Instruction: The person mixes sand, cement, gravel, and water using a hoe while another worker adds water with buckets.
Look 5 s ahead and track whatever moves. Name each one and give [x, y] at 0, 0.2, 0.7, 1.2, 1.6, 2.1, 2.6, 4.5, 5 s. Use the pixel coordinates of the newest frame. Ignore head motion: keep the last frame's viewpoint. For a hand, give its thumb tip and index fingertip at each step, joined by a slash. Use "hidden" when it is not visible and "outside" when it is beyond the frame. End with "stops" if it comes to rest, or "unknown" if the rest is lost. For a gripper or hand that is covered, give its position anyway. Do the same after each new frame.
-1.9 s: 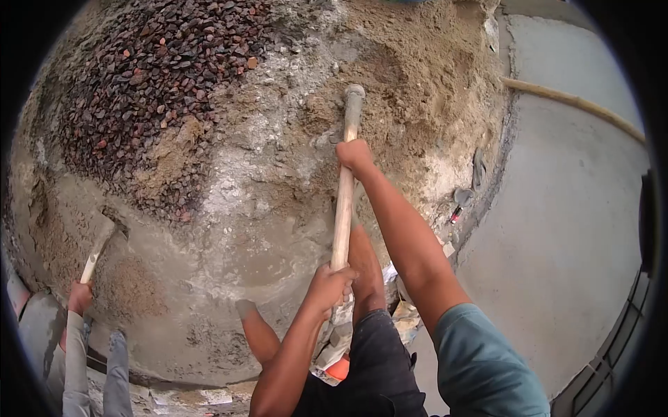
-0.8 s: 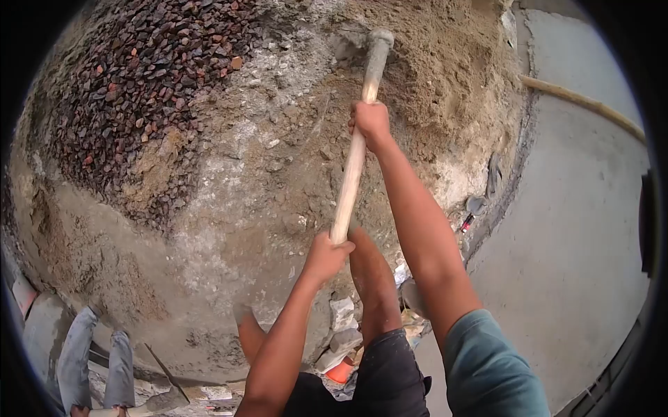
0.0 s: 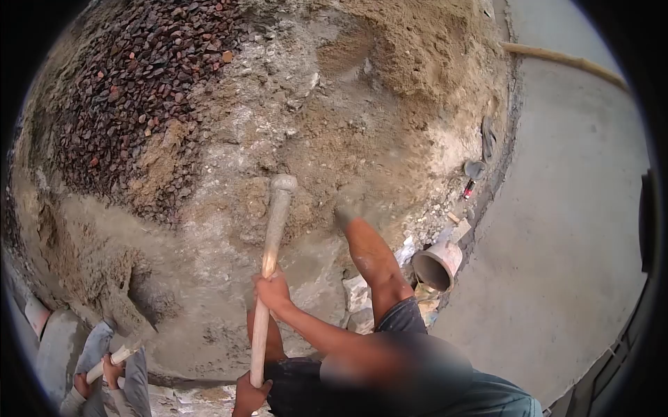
wooden-handled hoe with muddy blade: [269, 263] [289, 271] [356, 168] [260, 294] [391, 195] [324, 256] [237, 345] hidden [403, 156]
left hand: [270, 383]/[266, 378] [264, 373]/[260, 365] [305, 275]/[300, 267] [243, 403]/[237, 399] [322, 304]/[315, 292] [266, 339]/[259, 331] outside unknown
right hand: [256, 275]/[261, 271] [269, 282]/[276, 279] [348, 164]/[345, 165] [248, 304]/[249, 310] [378, 192]/[379, 195] [307, 249]/[309, 251] [225, 345]/[227, 349] unknown

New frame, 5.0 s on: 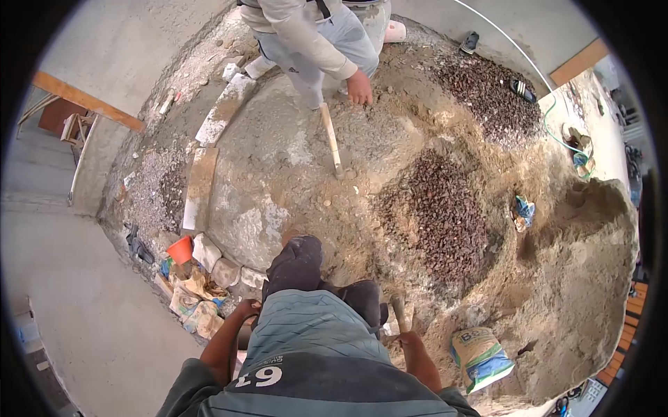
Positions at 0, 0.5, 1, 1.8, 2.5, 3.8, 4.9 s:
wooden-handled hoe with muddy blade: [401, 318] [392, 344] [375, 345] [369, 333] [356, 301] [383, 317] [384, 312]
left hand: [260, 307]/[259, 305] [269, 241]/[268, 238] [264, 274]/[264, 274] [252, 254]/[252, 252] [222, 196]/[223, 196] [259, 282]/[258, 281] [262, 284]/[262, 281]
right hand: [393, 340]/[398, 343] [377, 364]/[378, 363] [366, 361]/[368, 365] [362, 348]/[364, 353] [349, 311]/[353, 319] [381, 324]/[383, 329] [382, 322]/[383, 326]

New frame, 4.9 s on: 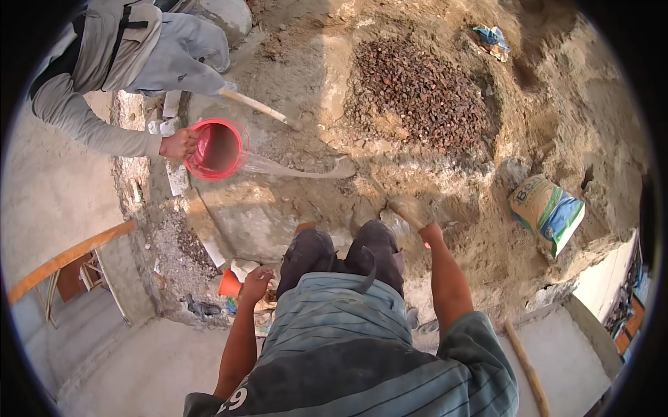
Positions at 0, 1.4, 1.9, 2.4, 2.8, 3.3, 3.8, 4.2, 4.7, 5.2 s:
wooden-handled hoe with muddy blade: [415, 221] [404, 219] [401, 225] [382, 230] [374, 226] [387, 230] [458, 208] [408, 184] [329, 195] [435, 208]
left hand: [270, 274]/[271, 270] [254, 271]/[256, 268] [240, 210]/[242, 209] [236, 194]/[237, 194] [314, 232]/[315, 234] [366, 277]/[364, 273] [403, 212]/[400, 207] [357, 204]/[358, 202] [271, 211]/[271, 207] [373, 209]/[373, 206]
right hand: [419, 232]/[423, 235] [405, 227]/[411, 234] [400, 239]/[403, 237] [373, 240]/[379, 240] [364, 233]/[371, 235] [377, 232]/[381, 233] [459, 201]/[460, 203] [404, 181]/[400, 182] [322, 189]/[321, 191] [432, 201]/[432, 202]

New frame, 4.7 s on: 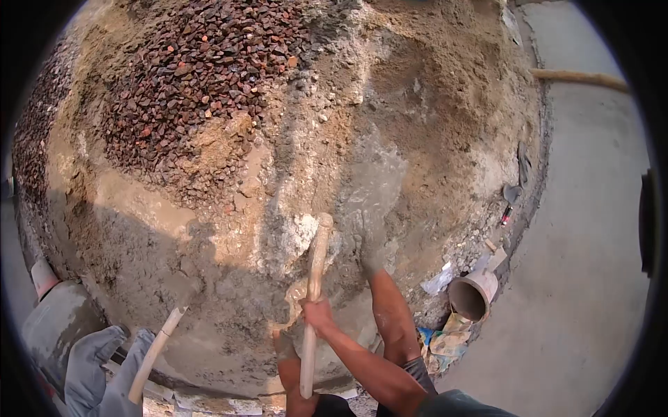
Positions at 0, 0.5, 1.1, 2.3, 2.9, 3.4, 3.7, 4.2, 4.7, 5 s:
wooden-handled hoe with muddy blade: [314, 290] [402, 104] [364, 205] [407, 182] [313, 336] [273, 376] [346, 267] [295, 244] [275, 365] [266, 399]
left hand: [318, 395]/[312, 391] [367, 228]/[360, 226] [344, 313]/[341, 307] [385, 271]/[378, 262] [280, 408]/[275, 399] outside [288, 358]/[283, 347] [292, 352]/[291, 347] outside outside
right hand: [301, 300]/[304, 301] [389, 105]/[391, 107] [350, 202]/[353, 206] [395, 172]/[396, 175] [305, 327]/[305, 330] [261, 378]/[263, 378] [325, 269]/[326, 271] [293, 233]/[292, 238] [264, 371]/[264, 372] [255, 401]/[256, 402]

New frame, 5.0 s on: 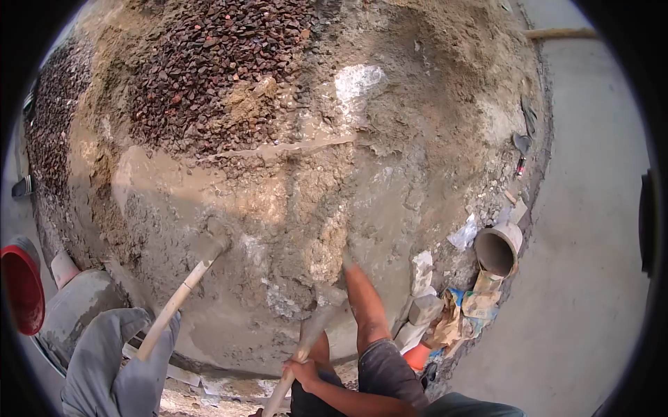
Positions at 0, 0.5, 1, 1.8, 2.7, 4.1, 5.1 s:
wooden-handled hoe with muddy blade: [297, 360] [339, 89] [297, 186] [262, 184] [261, 183] [301, 291] [313, 220]
left hand: outside/[264, 408] [311, 222]/[304, 218] [320, 299]/[318, 298] [276, 302]/[272, 296] [257, 291]/[255, 286] [291, 382]/[282, 378] [278, 325]/[273, 317]
right hand: [286, 360]/[287, 362] [320, 94]/[324, 98] [293, 183]/[293, 187] [245, 202]/[248, 204] [248, 195]/[250, 197] [286, 291]/[289, 294] [292, 225]/[294, 229]

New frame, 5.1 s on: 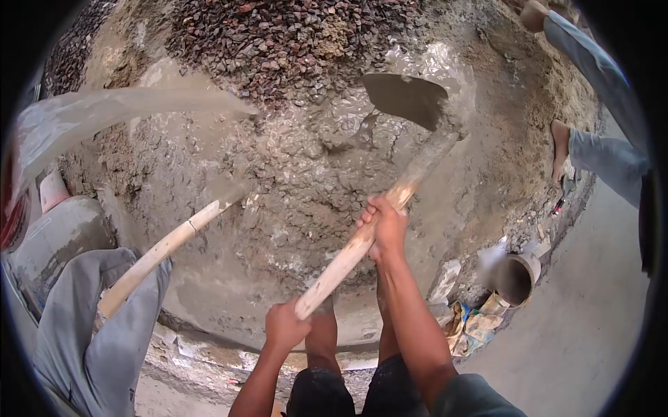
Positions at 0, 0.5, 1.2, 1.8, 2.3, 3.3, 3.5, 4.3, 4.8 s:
wooden-handled hoe with muddy blade: [395, 198] [337, 244] [272, 214] [315, 144] [348, 177] [365, 248] [386, 249] [333, 213] [329, 255]
left hand: [307, 315]/[301, 303] [324, 366]/[318, 358] [321, 334]/[320, 338] [321, 296]/[315, 286] [334, 306]/[328, 293] [369, 350]/[361, 344] [358, 343]/[350, 339] [341, 341]/[336, 343] [341, 369]/[327, 345]
right hand: [372, 197]/[374, 202] [322, 251]/[323, 254] [267, 224]/[278, 214] [283, 164]/[290, 166] [307, 191]/[315, 187] [334, 273]/[339, 269] [346, 271]/[354, 273] [328, 210]/[329, 216] [322, 251]/[321, 257]

